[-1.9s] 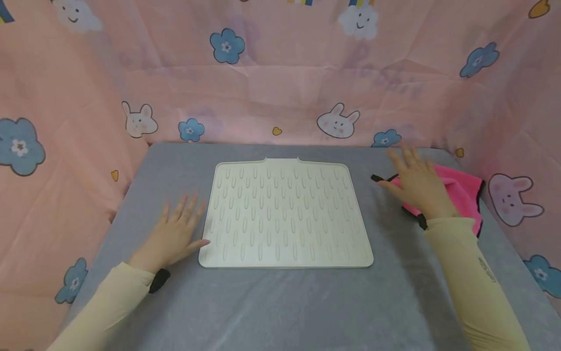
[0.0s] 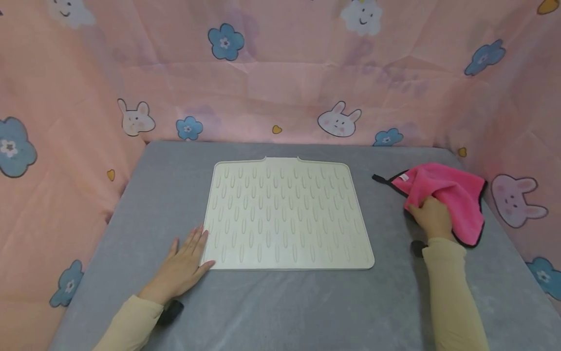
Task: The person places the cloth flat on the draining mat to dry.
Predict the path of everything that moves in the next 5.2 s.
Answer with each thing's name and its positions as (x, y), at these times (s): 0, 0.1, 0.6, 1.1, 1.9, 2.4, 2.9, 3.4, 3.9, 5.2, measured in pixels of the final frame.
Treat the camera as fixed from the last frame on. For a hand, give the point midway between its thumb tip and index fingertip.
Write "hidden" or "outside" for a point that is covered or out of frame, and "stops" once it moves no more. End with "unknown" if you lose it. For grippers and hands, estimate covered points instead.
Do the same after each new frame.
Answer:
pink cloth with black trim: (444, 195) (445, 194) (443, 197) (413, 198) (373, 203) (366, 201) (357, 203) (348, 203) (333, 204) (306, 207)
right hand: (421, 208) (423, 206) (429, 184) (416, 179) (377, 180) (352, 185) (336, 188) (318, 194) (297, 199) (266, 211)

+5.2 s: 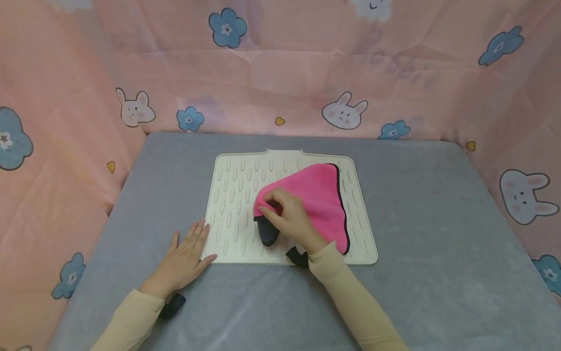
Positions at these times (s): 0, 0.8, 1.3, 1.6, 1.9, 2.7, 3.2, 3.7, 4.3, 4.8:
pink cloth with black trim: (309, 203) (299, 202) (297, 206) (297, 206) (297, 206) (296, 207) (296, 208) (296, 210) (295, 216) (294, 219)
right hand: (269, 207) (279, 211) (322, 218) (345, 225) (354, 233) (350, 244) (347, 249) (356, 236) (357, 241) (357, 246)

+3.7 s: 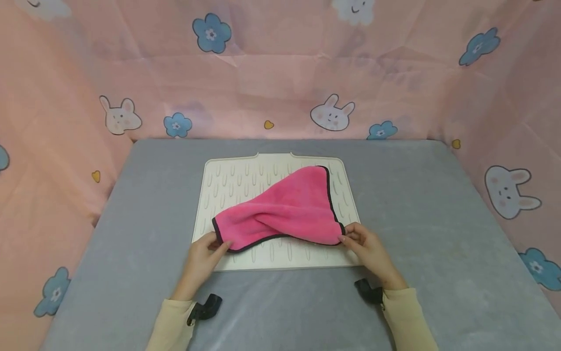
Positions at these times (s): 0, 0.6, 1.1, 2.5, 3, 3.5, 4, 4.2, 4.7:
pink cloth with black trim: (287, 213) (286, 220) (285, 223) stops
left hand: (238, 243) (235, 244) (234, 249) (229, 250) (225, 240) (232, 227) (230, 227) (229, 229) (234, 221)
right hand: (347, 237) (349, 242) (348, 247) (346, 248) (350, 239) (344, 208) (340, 207) (340, 207) (338, 212)

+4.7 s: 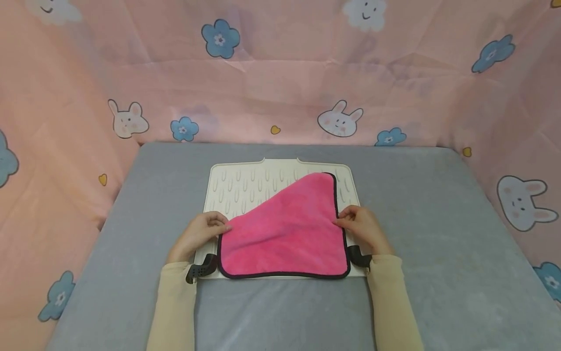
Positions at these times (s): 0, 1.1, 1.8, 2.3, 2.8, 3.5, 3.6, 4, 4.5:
left hand: (239, 226) (240, 217) (240, 223) (241, 215) (238, 210) (245, 212) (245, 212) (243, 210) (233, 203)

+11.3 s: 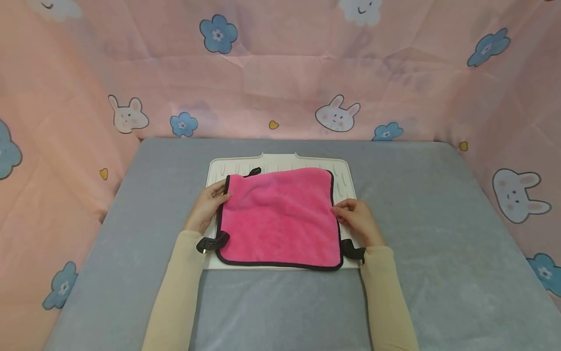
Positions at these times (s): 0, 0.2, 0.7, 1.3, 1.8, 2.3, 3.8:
right hand: (342, 209) (341, 209) (341, 209) (342, 209) (341, 209) (342, 208) (338, 179)

